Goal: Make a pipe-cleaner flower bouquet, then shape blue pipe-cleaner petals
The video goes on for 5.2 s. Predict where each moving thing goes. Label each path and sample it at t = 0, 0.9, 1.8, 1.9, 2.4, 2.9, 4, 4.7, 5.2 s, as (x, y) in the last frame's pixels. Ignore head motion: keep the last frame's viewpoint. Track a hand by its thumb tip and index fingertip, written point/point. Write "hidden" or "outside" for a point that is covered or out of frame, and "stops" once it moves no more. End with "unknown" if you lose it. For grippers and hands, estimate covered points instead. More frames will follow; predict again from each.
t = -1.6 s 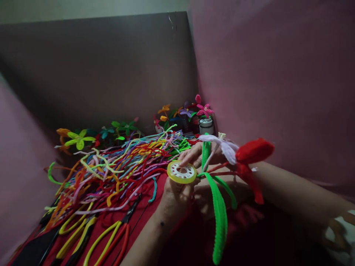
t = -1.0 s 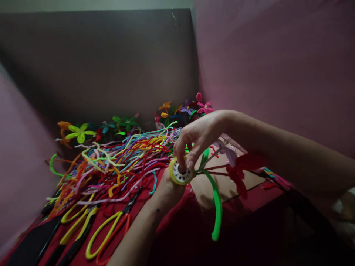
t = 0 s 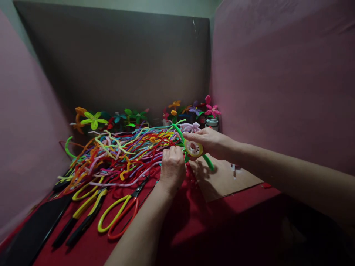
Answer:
red and lilac pipe-cleaner flower bouquet: (186, 137) (195, 139) (196, 140) (196, 140) (200, 143) (202, 142) (204, 139) (202, 137) (197, 136)
yellowish roll of clear tape: (194, 149) (194, 160) (197, 160) (197, 163) (199, 176) (201, 174) (215, 173) (213, 169) hidden
left hand: (178, 155)/(181, 156) (184, 155)/(185, 156) (185, 154)/(186, 157) (186, 155)/(187, 158) (188, 156)/(189, 160) (190, 155)/(190, 159) (202, 156)/(202, 165) (200, 155)/(199, 159) (199, 153)/(197, 161)
right hand: (184, 136)/(189, 147) (189, 163)/(190, 153) (200, 159)/(197, 160) (199, 160)/(195, 160) (195, 160)/(194, 165) (196, 154)/(191, 158) (207, 151)/(198, 159) (201, 150)/(204, 163) (201, 153)/(205, 160)

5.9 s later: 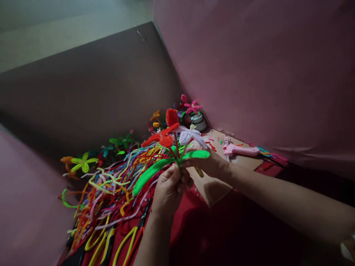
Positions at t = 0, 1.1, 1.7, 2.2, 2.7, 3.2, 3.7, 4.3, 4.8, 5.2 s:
red and lilac pipe-cleaner flower bouquet: (175, 149) (153, 149) (158, 154) (160, 149) (161, 148) (162, 148) (165, 153) (167, 150) stops
yellowish roll of clear tape: hidden (184, 161) hidden hidden hidden hidden (182, 174) (183, 167) stops
left hand: (180, 168)/(187, 175) (160, 164)/(163, 174) (168, 172)/(169, 184) unknown

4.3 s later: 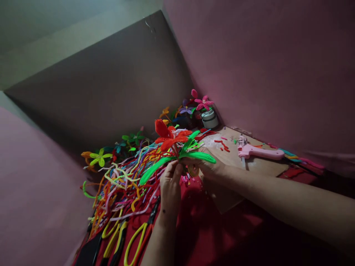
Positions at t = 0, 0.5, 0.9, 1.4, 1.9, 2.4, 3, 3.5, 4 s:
red and lilac pipe-cleaner flower bouquet: (176, 149) (177, 149) (175, 149) (174, 158) (179, 144) (182, 147) (177, 147) (177, 147) (180, 143)
left hand: (181, 165)/(183, 161) (181, 164)/(186, 169) (182, 165)/(184, 174) (177, 176)/(179, 191) (177, 162)/(189, 173) (187, 166)/(187, 178) (181, 164)/(181, 176) (183, 169)/(187, 177) unknown
right hand: (183, 158)/(180, 161) (182, 163)/(180, 164) (180, 164)/(179, 166) (185, 173)/(191, 175) (182, 160)/(181, 163) (183, 163)/(186, 165) (183, 166)/(182, 163) (184, 165)/(184, 162) (182, 162)/(184, 164)

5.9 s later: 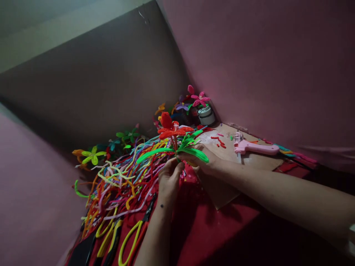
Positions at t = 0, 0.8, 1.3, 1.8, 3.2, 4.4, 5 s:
left hand: (184, 163)/(184, 159) (179, 167)/(180, 173) (177, 162)/(179, 166) (181, 163)/(186, 169) (182, 163)/(183, 169) (180, 165)/(181, 169) (177, 167)/(179, 170)

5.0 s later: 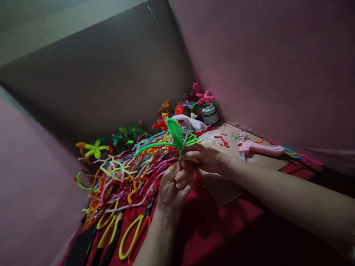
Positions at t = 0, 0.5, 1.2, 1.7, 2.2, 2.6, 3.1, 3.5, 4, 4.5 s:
red and lilac pipe-cleaner flower bouquet: (179, 134) (183, 134) (186, 135) (182, 134) (186, 136) (177, 134) (178, 136) (176, 137) (177, 142) (177, 133)
left hand: (181, 163)/(184, 166) (184, 159)/(186, 168) (181, 161)/(184, 167) (178, 157)/(182, 163) (184, 160)/(185, 169) (179, 159)/(181, 164) (187, 159)/(187, 170) (184, 160)/(186, 165) (188, 166)/(188, 158) (174, 159)/(177, 161)

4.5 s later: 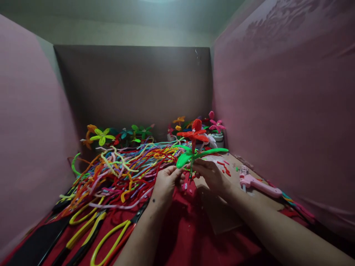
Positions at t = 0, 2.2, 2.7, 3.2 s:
red and lilac pipe-cleaner flower bouquet: (195, 146) (189, 156) (195, 148) (195, 149)
left hand: (185, 168)/(185, 172) (214, 183)/(211, 180) (215, 202)/(213, 196) (195, 176)/(196, 180)
right hand: (193, 166)/(191, 172) (193, 173)/(195, 179) (196, 163)/(192, 168) (195, 164)/(191, 172)

